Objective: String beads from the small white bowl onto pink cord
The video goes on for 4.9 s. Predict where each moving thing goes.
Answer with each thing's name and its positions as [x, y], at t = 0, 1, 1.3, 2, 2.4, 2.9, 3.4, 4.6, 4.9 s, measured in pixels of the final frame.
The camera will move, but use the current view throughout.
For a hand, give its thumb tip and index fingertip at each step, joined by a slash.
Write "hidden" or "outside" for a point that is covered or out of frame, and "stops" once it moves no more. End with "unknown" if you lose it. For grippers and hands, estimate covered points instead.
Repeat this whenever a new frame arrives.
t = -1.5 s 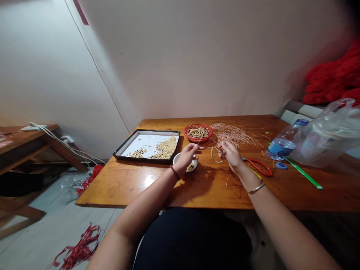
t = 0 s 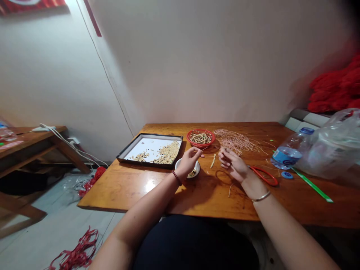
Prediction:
pink cord strung with beads: [213, 160] [210, 171] [210, 174] [212, 171] [211, 177] [212, 173] [209, 170] stops
left hand: [203, 150]/[202, 154] [204, 151]/[206, 153] [206, 152]/[208, 154] [207, 157]/[207, 160] [204, 154]/[204, 156] [207, 157]/[206, 160] [211, 160]/[211, 161] [213, 165]/[210, 157] [214, 165]/[211, 163]
right hand: [223, 151]/[224, 154] [208, 164]/[206, 164] [206, 167]/[206, 169] [211, 159]/[208, 162] [206, 169]/[207, 172] [209, 162]/[208, 165] [212, 158]/[210, 161] stops

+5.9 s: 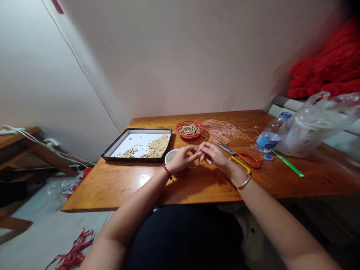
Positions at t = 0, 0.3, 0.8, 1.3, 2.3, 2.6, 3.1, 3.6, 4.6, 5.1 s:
pink cord strung with beads: [194, 165] [198, 156] [197, 155] [196, 153] [199, 164] [201, 163] [200, 163] [199, 163] stops
left hand: [202, 154]/[199, 156] [201, 155]/[198, 155] [196, 155]/[195, 154] [197, 150]/[194, 150] [202, 154]/[200, 153] [201, 153]/[200, 152] [202, 156]/[201, 155] [201, 154]/[200, 150] [200, 152]/[197, 149] [199, 151]/[196, 149]
right hand: [200, 146]/[200, 151] [200, 147]/[201, 151] [202, 148]/[203, 152] [204, 146]/[204, 150] [204, 143]/[207, 148] [205, 143]/[206, 149] [204, 144]/[206, 150] [203, 144]/[204, 147] [199, 151]/[199, 148] [198, 160]/[196, 160]

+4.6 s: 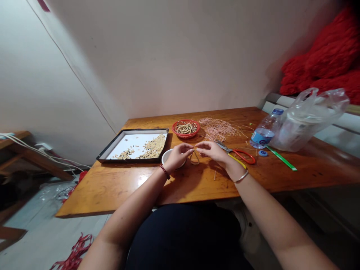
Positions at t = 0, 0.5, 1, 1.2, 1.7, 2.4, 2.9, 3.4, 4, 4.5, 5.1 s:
left hand: [196, 151]/[194, 148] [195, 150]/[192, 148] [195, 150]/[193, 149] [195, 152]/[195, 150] [195, 152]/[196, 151] [197, 153]/[197, 155] [199, 156]/[199, 156] [198, 151]/[199, 156] [196, 149]/[195, 151] [194, 147]/[192, 147] [191, 146]/[190, 148]
right hand: [196, 150]/[195, 147] [195, 159]/[193, 159] [198, 149]/[199, 154] [200, 144]/[203, 150] [200, 142]/[204, 149] [197, 142]/[199, 148] [196, 143]/[198, 150] [195, 143]/[197, 149] [197, 148]/[197, 141] [193, 150]/[192, 149] [193, 151]/[192, 150]

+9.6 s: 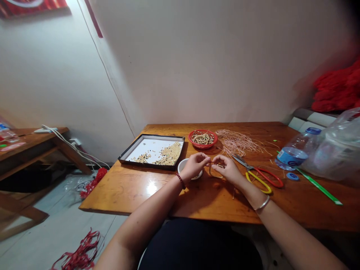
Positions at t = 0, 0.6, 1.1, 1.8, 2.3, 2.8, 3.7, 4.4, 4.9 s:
pink cord strung with beads: [213, 174] [212, 174] [216, 175] [213, 175] [216, 164] [217, 159] [216, 180] stops
left hand: [214, 159]/[209, 161] [214, 158]/[210, 161] [214, 160]/[212, 162] [213, 158]/[212, 159] [199, 146]/[201, 145] [190, 143]/[192, 141] [216, 160]/[214, 163] stops
right hand: [210, 165]/[214, 163] [213, 160]/[215, 160] [215, 158]/[219, 156] [213, 161]/[214, 164] [233, 152]/[234, 154] [241, 149]/[241, 154] [215, 158]/[213, 160] [213, 160]/[212, 161] [214, 158]/[214, 165]

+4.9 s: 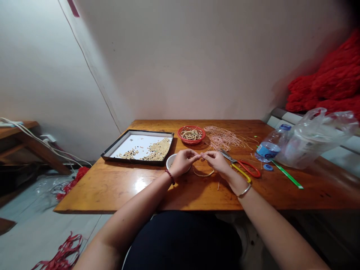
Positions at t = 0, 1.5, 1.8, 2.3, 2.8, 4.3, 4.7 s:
pink cord strung with beads: [203, 174] [204, 174] [204, 174] [204, 174] [206, 167] [206, 160] [208, 164]
left hand: [203, 156]/[199, 158] [202, 160]/[201, 159] [203, 160]/[203, 154] [200, 156]/[199, 157] [197, 153]/[196, 153] stops
right hand: [201, 153]/[201, 160] [201, 154]/[199, 158] [201, 153]/[200, 157] [203, 151]/[201, 155] [211, 146]/[210, 150] [217, 142]/[217, 146] [204, 150]/[205, 149]

